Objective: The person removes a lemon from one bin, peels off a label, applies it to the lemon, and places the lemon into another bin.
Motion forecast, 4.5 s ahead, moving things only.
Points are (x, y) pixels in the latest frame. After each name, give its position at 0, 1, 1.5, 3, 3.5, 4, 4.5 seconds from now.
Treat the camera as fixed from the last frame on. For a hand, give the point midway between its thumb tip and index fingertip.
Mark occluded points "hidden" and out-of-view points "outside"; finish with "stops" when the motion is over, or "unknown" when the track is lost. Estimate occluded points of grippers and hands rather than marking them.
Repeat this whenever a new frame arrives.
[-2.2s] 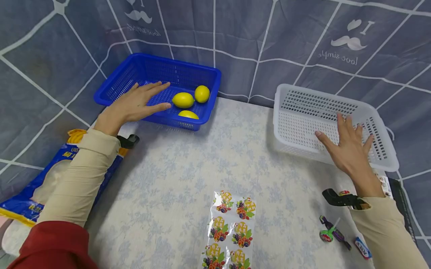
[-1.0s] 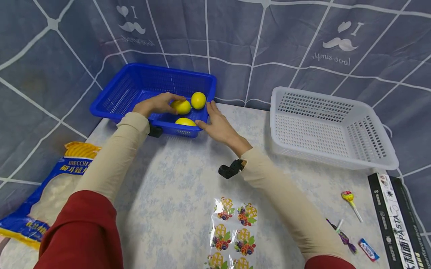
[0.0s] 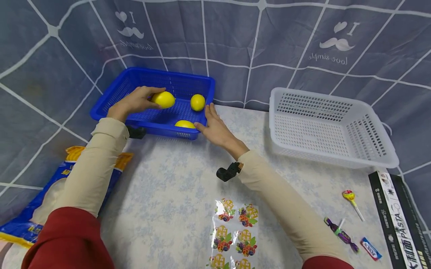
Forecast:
yellow lemon: (164, 99) (194, 112) (223, 129) (241, 153) (241, 156) stops
sheet of fruit stickers: (234, 241) (234, 241) (234, 241) (234, 241) (234, 241) (238, 228) (245, 193)
colorful fruit sticker: (226, 210) (226, 210) (226, 210) (226, 210) (226, 210) (228, 198) (233, 167)
colorful fruit sticker: (249, 216) (249, 216) (249, 216) (249, 216) (249, 216) (252, 203) (262, 172)
left hand: (161, 98) (189, 110) (219, 125) (238, 150) (239, 155) (240, 150) (240, 149)
right hand: (198, 113) (202, 113) (225, 126) (255, 155) (244, 207) (248, 205) (259, 177)

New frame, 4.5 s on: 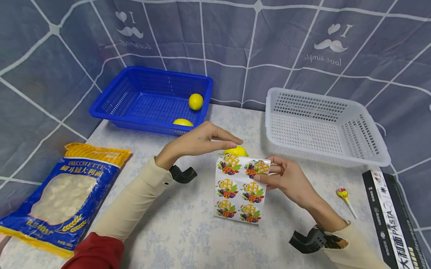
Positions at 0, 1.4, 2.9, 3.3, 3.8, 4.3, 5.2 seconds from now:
sheet of fruit stickers: (240, 190) (228, 221) (228, 225) stops
colorful fruit sticker: (229, 164) (237, 156) (233, 155) (239, 154) (241, 154) (239, 154) (242, 155)
colorful fruit sticker: (257, 169) (244, 192) (241, 201) stops
right hand: (254, 174) (241, 197) (228, 155) (231, 152) stops

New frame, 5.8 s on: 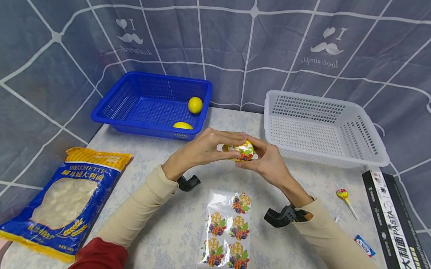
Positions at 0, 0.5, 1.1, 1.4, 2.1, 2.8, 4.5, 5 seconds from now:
yellow lemon: (239, 149) (240, 146) (238, 146) (236, 146) (237, 146) (271, 131) (281, 141) (281, 141)
colorful fruit sticker: (244, 151) (245, 147) (243, 147) (241, 147) (241, 146) (276, 131) (285, 140) (285, 140)
left hand: (240, 150) (242, 148) (241, 148) (239, 147) (240, 146) (274, 130) (275, 125) (212, 113)
right hand: (237, 148) (239, 144) (251, 148) (289, 145) (374, 143) unknown

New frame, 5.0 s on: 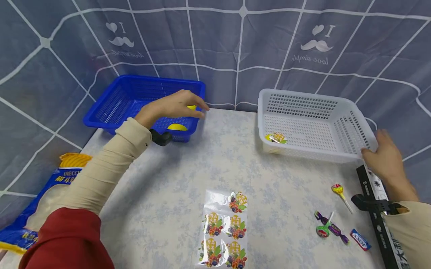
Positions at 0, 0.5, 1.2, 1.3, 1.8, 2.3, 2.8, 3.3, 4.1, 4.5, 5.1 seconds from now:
yellow lemon: (177, 128) (177, 128) (177, 128) (177, 128) (178, 127) (166, 111) (177, 118) (217, 142) (231, 150) stops
left hand: (205, 114) (172, 116) (175, 127) (176, 127) (175, 126) (164, 110) (175, 117) (215, 138) (230, 149) stops
right hand: (368, 136) (280, 113) (195, 123) (192, 124) (190, 126) (191, 126) (197, 124) (223, 138) (231, 149) (243, 161) (239, 200)

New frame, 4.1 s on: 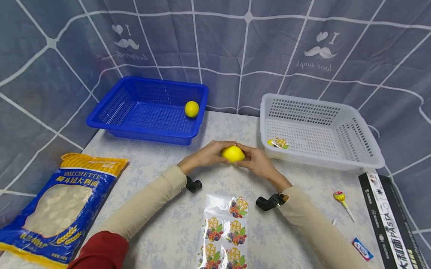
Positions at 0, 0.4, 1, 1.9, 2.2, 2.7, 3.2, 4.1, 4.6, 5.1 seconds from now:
yellow lemon: (233, 154) (233, 154) (233, 157) (236, 165) (236, 165) (236, 165) (236, 165) (236, 165) (230, 163) (235, 161)
sheet of fruit stickers: (225, 231) (225, 231) (226, 229) (229, 210) (227, 206) (225, 207) (225, 221) stops
colorful fruit sticker: (238, 207) (238, 207) (240, 205) (241, 185) (241, 181) (239, 183) (239, 172) (232, 154) (232, 155) (236, 156)
left hand: (232, 152) (230, 152) (230, 155) (236, 158) (240, 175) (240, 179) (237, 168) (224, 149) (224, 150) (228, 150)
right hand: (233, 153) (244, 165) (241, 205) (244, 183) (242, 179) (242, 184) (240, 197) (241, 163) (227, 163) (229, 156)

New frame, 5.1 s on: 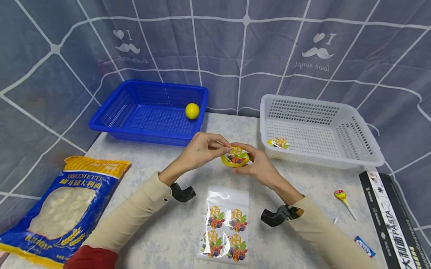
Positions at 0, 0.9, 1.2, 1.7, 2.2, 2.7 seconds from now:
left hand: (228, 150) (230, 151) (234, 167) (233, 168) (234, 164) (235, 160)

